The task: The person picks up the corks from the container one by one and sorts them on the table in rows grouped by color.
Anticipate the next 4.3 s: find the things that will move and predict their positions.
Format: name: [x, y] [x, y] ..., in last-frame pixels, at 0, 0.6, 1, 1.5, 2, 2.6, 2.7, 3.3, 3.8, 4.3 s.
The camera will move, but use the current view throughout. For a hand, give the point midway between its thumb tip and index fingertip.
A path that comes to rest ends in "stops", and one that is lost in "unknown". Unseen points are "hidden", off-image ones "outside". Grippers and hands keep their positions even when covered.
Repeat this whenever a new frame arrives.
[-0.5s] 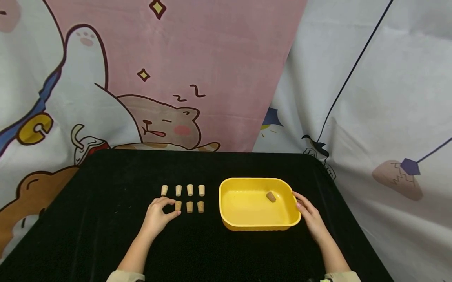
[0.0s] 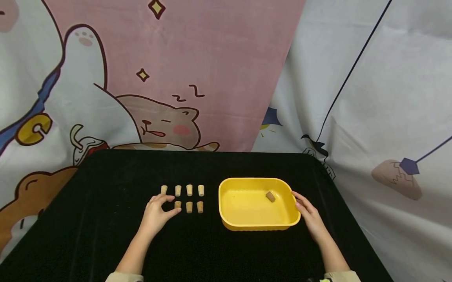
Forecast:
left hand: [182, 204] [211, 198] [240, 196] [260, 195] [272, 193] [278, 197] [278, 198] [282, 204] [281, 201] [280, 196]

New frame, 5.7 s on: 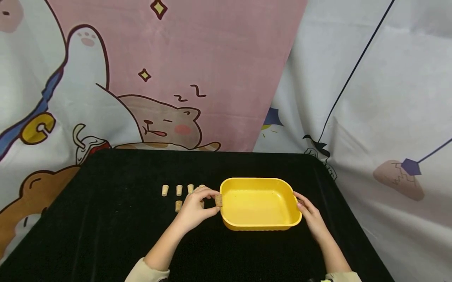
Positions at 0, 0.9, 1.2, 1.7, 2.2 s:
brown cork: [218, 201] [170, 206] [165, 206] stops
left hand: [225, 203] [176, 208] [170, 208] stops

